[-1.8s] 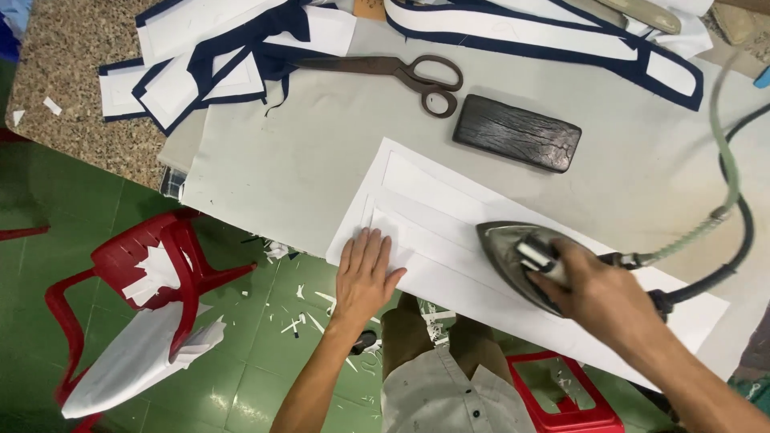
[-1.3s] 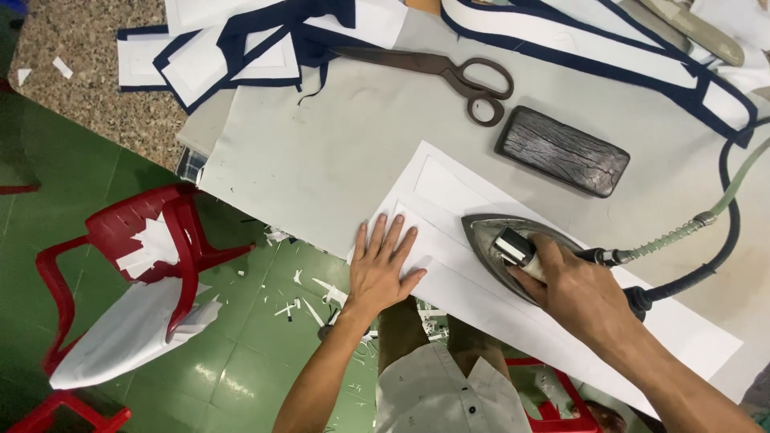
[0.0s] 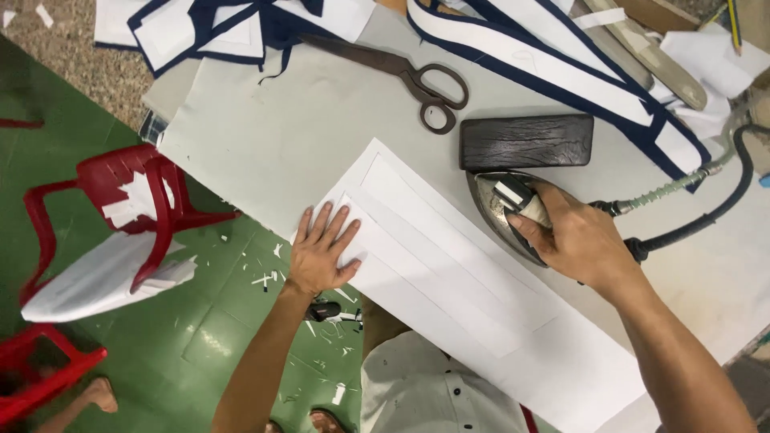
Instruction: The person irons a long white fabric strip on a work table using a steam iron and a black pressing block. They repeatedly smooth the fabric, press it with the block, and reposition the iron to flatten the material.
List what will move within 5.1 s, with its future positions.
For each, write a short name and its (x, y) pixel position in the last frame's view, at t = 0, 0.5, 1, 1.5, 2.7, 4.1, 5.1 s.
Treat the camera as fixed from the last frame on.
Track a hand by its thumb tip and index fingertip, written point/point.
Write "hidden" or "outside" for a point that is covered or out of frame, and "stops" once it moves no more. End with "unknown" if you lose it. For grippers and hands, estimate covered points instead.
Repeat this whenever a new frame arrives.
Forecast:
steam iron: (529, 216) (479, 268) (412, 289) (409, 271) (394, 233) (374, 224) (374, 224)
blue tailor's chalk: (765, 180) hidden hidden hidden hidden outside outside
left hand: (361, 258)/(358, 220) (353, 264)/(352, 220) (347, 261)/(352, 218) (347, 259)/(352, 217) (345, 261)/(328, 204) (554, 380)/(562, 367) (602, 339)/(625, 311)
right hand: (515, 221)/(532, 187) (466, 268)/(504, 239) (380, 292)/(413, 271) (370, 273)/(398, 249) (349, 230)/(373, 209) (734, 180)/(758, 176) outside

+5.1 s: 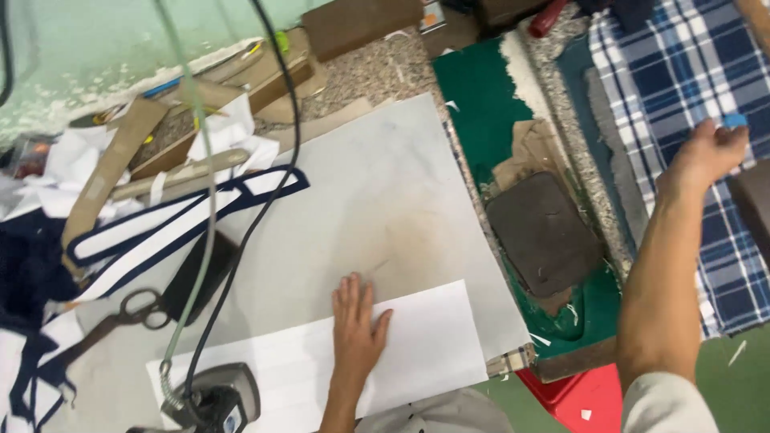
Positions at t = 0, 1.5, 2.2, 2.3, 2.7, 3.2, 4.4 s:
steam iron: (211, 404) (208, 390) (216, 384) (213, 387) (211, 389) (206, 388) (201, 391)
black pressing block: (199, 277) (199, 277) (207, 261) (189, 279) outside outside (302, 376)
left hand: (388, 310)/(368, 283) outside (214, 296)/(196, 258) (197, 309)/(182, 270) outside outside/(271, 430) (332, 375)/(314, 351)
right hand: (697, 124)/(717, 125) outside/(156, 418) outside/(158, 429) outside/(156, 427) outside/(163, 423) outside/(159, 422) outside

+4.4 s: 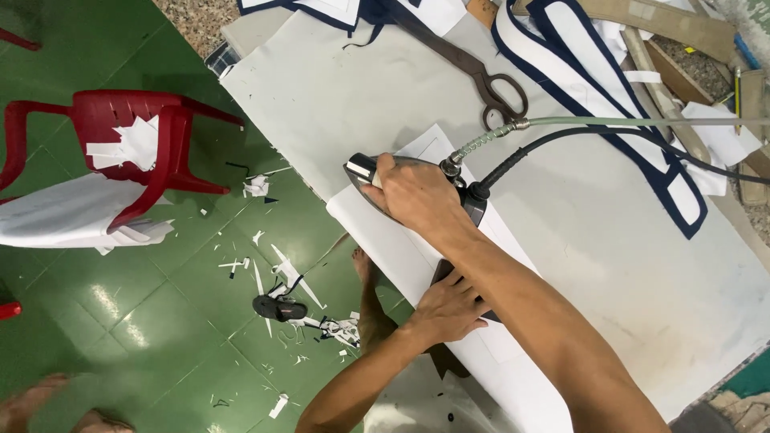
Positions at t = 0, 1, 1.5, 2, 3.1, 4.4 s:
steam iron: (411, 190) (413, 188) (412, 186) (399, 175) (409, 185) (419, 194)
black pressing block: (467, 289) (282, 187) (328, 66) (326, 63) (317, 78) (445, 275)
left hand: (490, 323)/(502, 294) (292, 223)/(281, 181) (329, 109)/(339, 71) (335, 108)/(347, 72) (318, 110)/(327, 70) (485, 320)/(494, 296)
right hand: (370, 192)/(392, 177) (362, 185)/(393, 175) (389, 151)/(418, 168) (392, 142)/(414, 158) (389, 137)/(414, 157) (378, 189)/(402, 179)

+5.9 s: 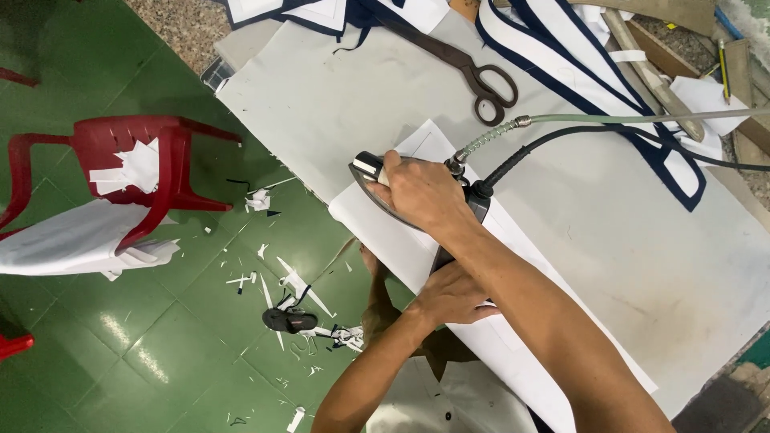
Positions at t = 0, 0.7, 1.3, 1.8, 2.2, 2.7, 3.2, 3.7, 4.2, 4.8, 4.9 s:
steam iron: (415, 192) (416, 192) (407, 181) (398, 166) (406, 142) (509, 226) (519, 310) (702, 393) (681, 306) (671, 289) (671, 289)
black pressing block: (455, 269) (455, 269) (460, 274) (459, 274) (441, 246) (404, 155) (419, 200) (581, 239) (713, 239) stops
left hand: (495, 309)/(501, 285) (498, 310)/(500, 285) (492, 300)/(503, 281) (486, 299)/(494, 287) (467, 265)/(483, 244) (412, 169)/(414, 147) (419, 222)/(448, 197) (589, 270)/(610, 246) (558, 218)/(570, 181) (390, 116)/(381, 74) (387, 115)/(379, 74)
right hand: (376, 190)/(397, 176) (375, 190)/(396, 177) (367, 182)/(387, 166) (357, 171)/(379, 157) (362, 150)/(381, 131) (471, 233)/(495, 211) (481, 315)/(501, 312) (701, 386)/(720, 386) (680, 287)/(695, 282) (565, 216)/(573, 191) (505, 144)/(507, 121)

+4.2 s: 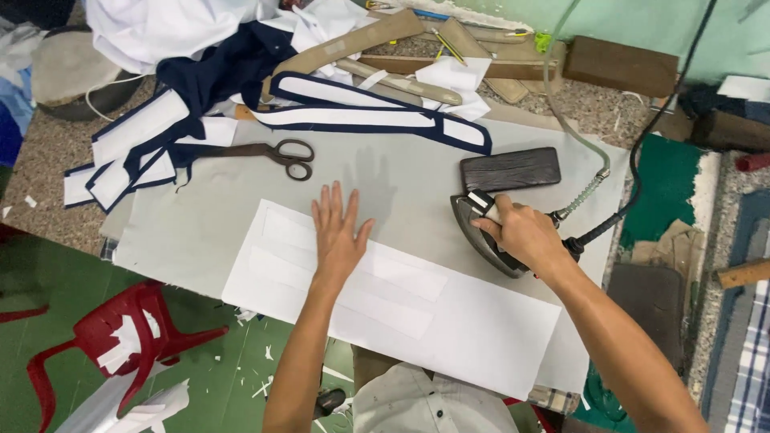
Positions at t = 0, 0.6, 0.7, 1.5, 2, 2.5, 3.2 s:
large tailor's scissors: (265, 150) (265, 150) (265, 150) (309, 265) (340, 207) (320, 173) (320, 173)
long white fabric strip: (391, 298) (391, 298) (391, 298) (391, 298) (391, 298) (405, 293) (67, 247)
left hand: (373, 220)/(358, 191) (233, 211)/(210, 188) (234, 211)/(214, 187) (228, 214)/(210, 187) (208, 232)/(194, 216) (271, 318)/(267, 319) (141, 321)/(131, 301)
right hand: (476, 223)/(500, 210) (372, 217)/(362, 197) (312, 187)/(300, 173) (299, 298)/(330, 278) (356, 241)/(358, 214) (280, 242)/(277, 240) (91, 271)/(46, 262)

